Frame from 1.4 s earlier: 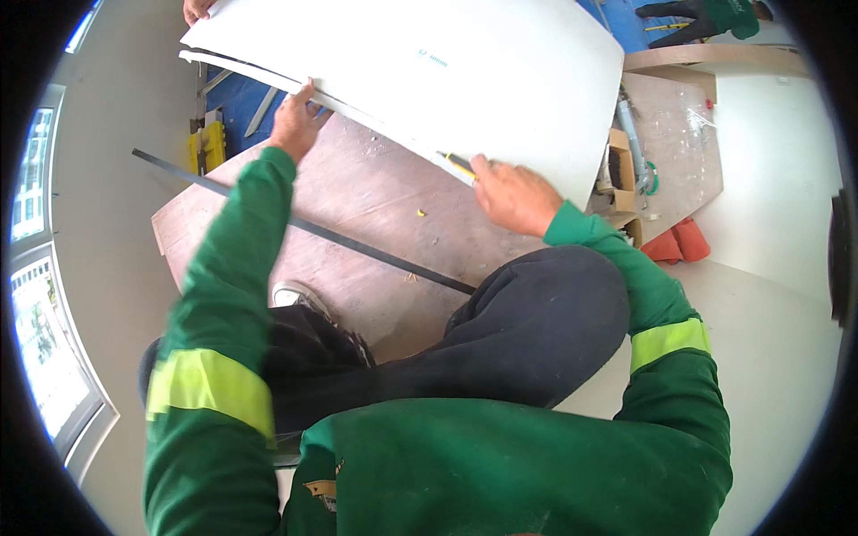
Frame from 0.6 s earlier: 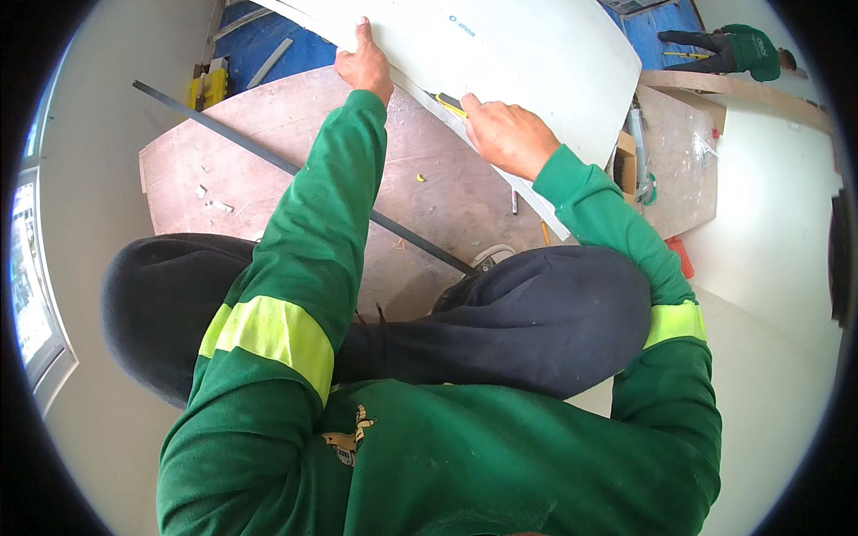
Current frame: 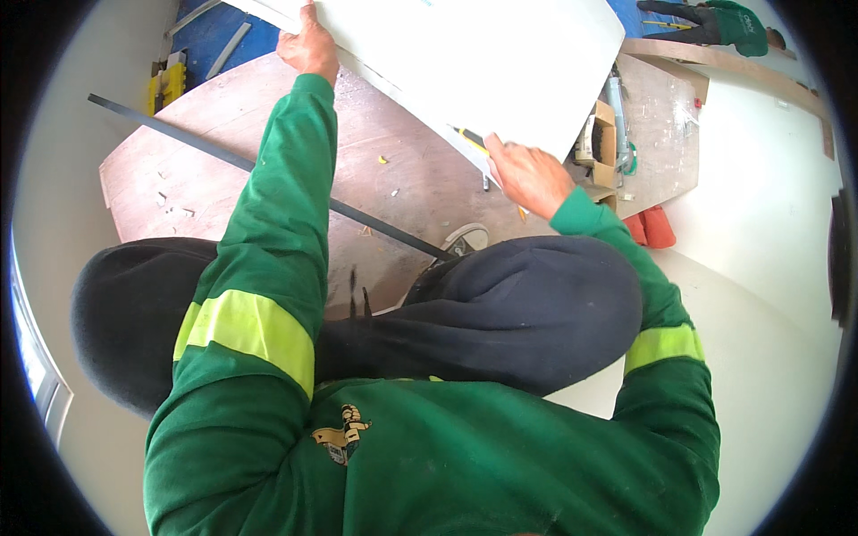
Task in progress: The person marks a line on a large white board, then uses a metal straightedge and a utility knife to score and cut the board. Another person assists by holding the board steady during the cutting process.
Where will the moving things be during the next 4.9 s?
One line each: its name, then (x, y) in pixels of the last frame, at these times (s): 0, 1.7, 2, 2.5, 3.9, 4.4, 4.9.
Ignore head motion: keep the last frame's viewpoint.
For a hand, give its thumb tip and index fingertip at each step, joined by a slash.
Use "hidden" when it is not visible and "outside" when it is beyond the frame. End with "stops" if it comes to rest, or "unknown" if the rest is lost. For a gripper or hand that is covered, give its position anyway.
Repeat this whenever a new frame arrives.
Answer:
large white board: (476, 47) (482, 76) (492, 84) (497, 86) outside outside outside
yellow and black utility knife: (475, 141) (523, 201) (521, 195) hidden (551, 109) outside outside
narrow white board strip: (369, 76) (369, 81) (372, 75) (416, 97) (478, 138) stops
left hand: (308, 3)/(305, 13) (303, 7)/(300, 17) (376, 48)/(368, 53) (384, 49)/(374, 51) outside/(262, 3) outside outside
right hand: (495, 163)/(499, 147) (537, 222)/(544, 217) (534, 215)/(541, 208) (576, 241)/(582, 234) (547, 121)/(548, 129) outside outside

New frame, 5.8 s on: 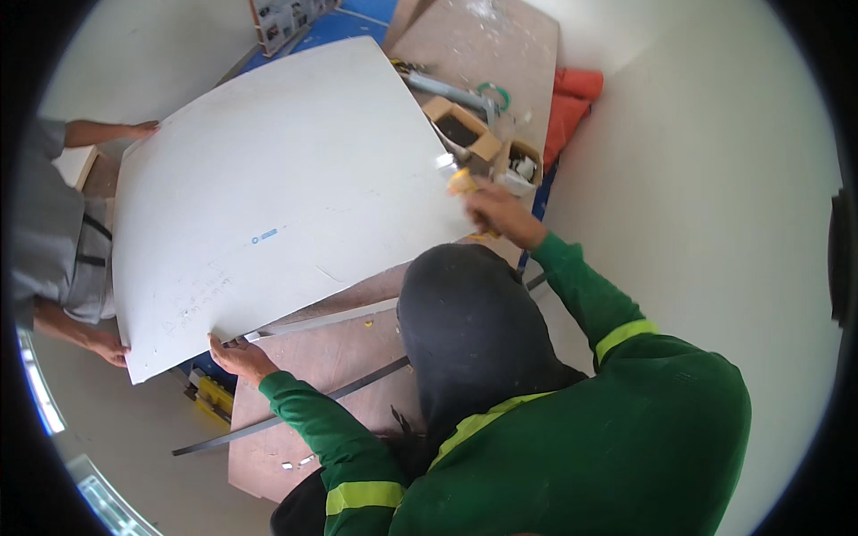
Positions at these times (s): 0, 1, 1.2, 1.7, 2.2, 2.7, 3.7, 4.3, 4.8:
large white board: (282, 188) (310, 189) (316, 189) (320, 185) (320, 185) (324, 183) (327, 194) (333, 191) (335, 193)
yellow and black utility knife: (461, 181) (461, 201) (448, 199) (462, 218) (463, 187) (456, 188) (468, 203) (467, 198) (474, 209)
left hand: (225, 330)/(212, 332) (413, 240)/(411, 244) (414, 242)/(411, 244) (416, 235)/(408, 238) (415, 232)/(408, 234) (421, 226)/(415, 228) (422, 245)/(415, 250) (428, 236)/(420, 238) (426, 234)/(422, 236)
right hand: (466, 196)/(462, 203) (469, 197)/(453, 205) (451, 192)/(436, 198) (462, 212)/(455, 210) (473, 188)/(460, 199) (466, 178)/(451, 199) (468, 211)/(464, 210) (473, 201)/(466, 204) (477, 210)/(474, 218)

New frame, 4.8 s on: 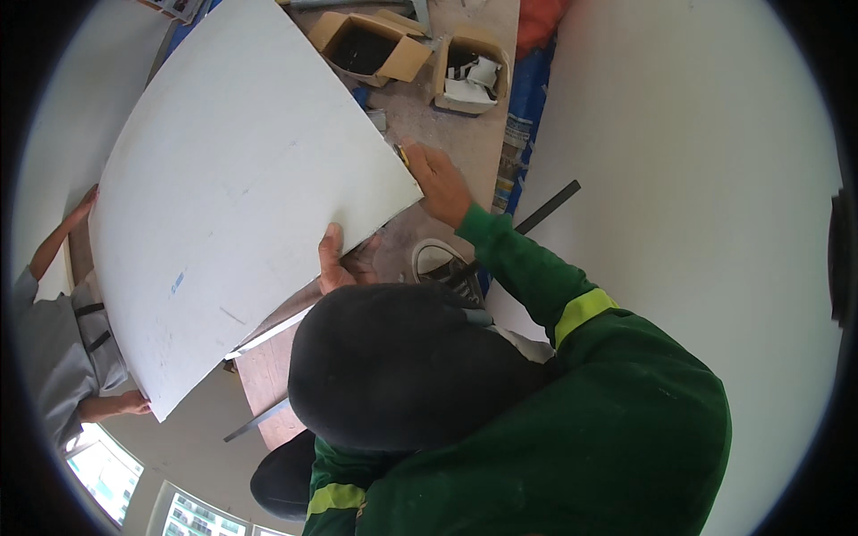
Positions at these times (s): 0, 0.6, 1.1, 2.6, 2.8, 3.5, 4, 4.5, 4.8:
large white board: (235, 194) (228, 196) (234, 194) (193, 209) (193, 209) (171, 241) (172, 246) (102, 371) hidden
yellow and black utility knife: (404, 157) (415, 177) (411, 172) (406, 19) outside (434, 32) stops
left hand: (331, 226)/(338, 216) (329, 224)/(333, 216) (326, 223)/(334, 217) (316, 381)/(308, 348) (258, 414)/(240, 379) (211, 395)/(207, 386) (219, 392)/(241, 373) (196, 468)/(173, 455) unknown
right hand: (401, 164)/(407, 168) (411, 172)/(409, 175) (417, 164)/(415, 184) (421, 24)/(428, 21) (426, 7)/outside (354, 131)/(384, 110) (391, 118)/(423, 127) (504, 215)/(568, 240) (706, 474)/(696, 447)

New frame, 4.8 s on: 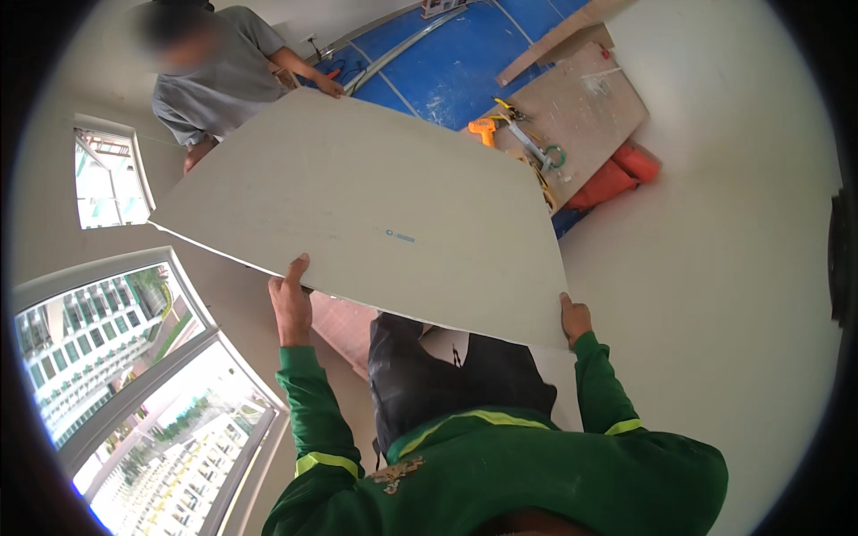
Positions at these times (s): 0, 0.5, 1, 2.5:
large white board: (382, 208) (393, 262) (401, 275) (331, 346)
left hand: (305, 260)/(306, 256) (295, 332)/(299, 324) (322, 299)/(320, 305) (277, 376)/(273, 366)
right hand: (564, 293)/(561, 313) (565, 348)/(569, 359) (559, 378)/(559, 392) (467, 442)/(470, 455)

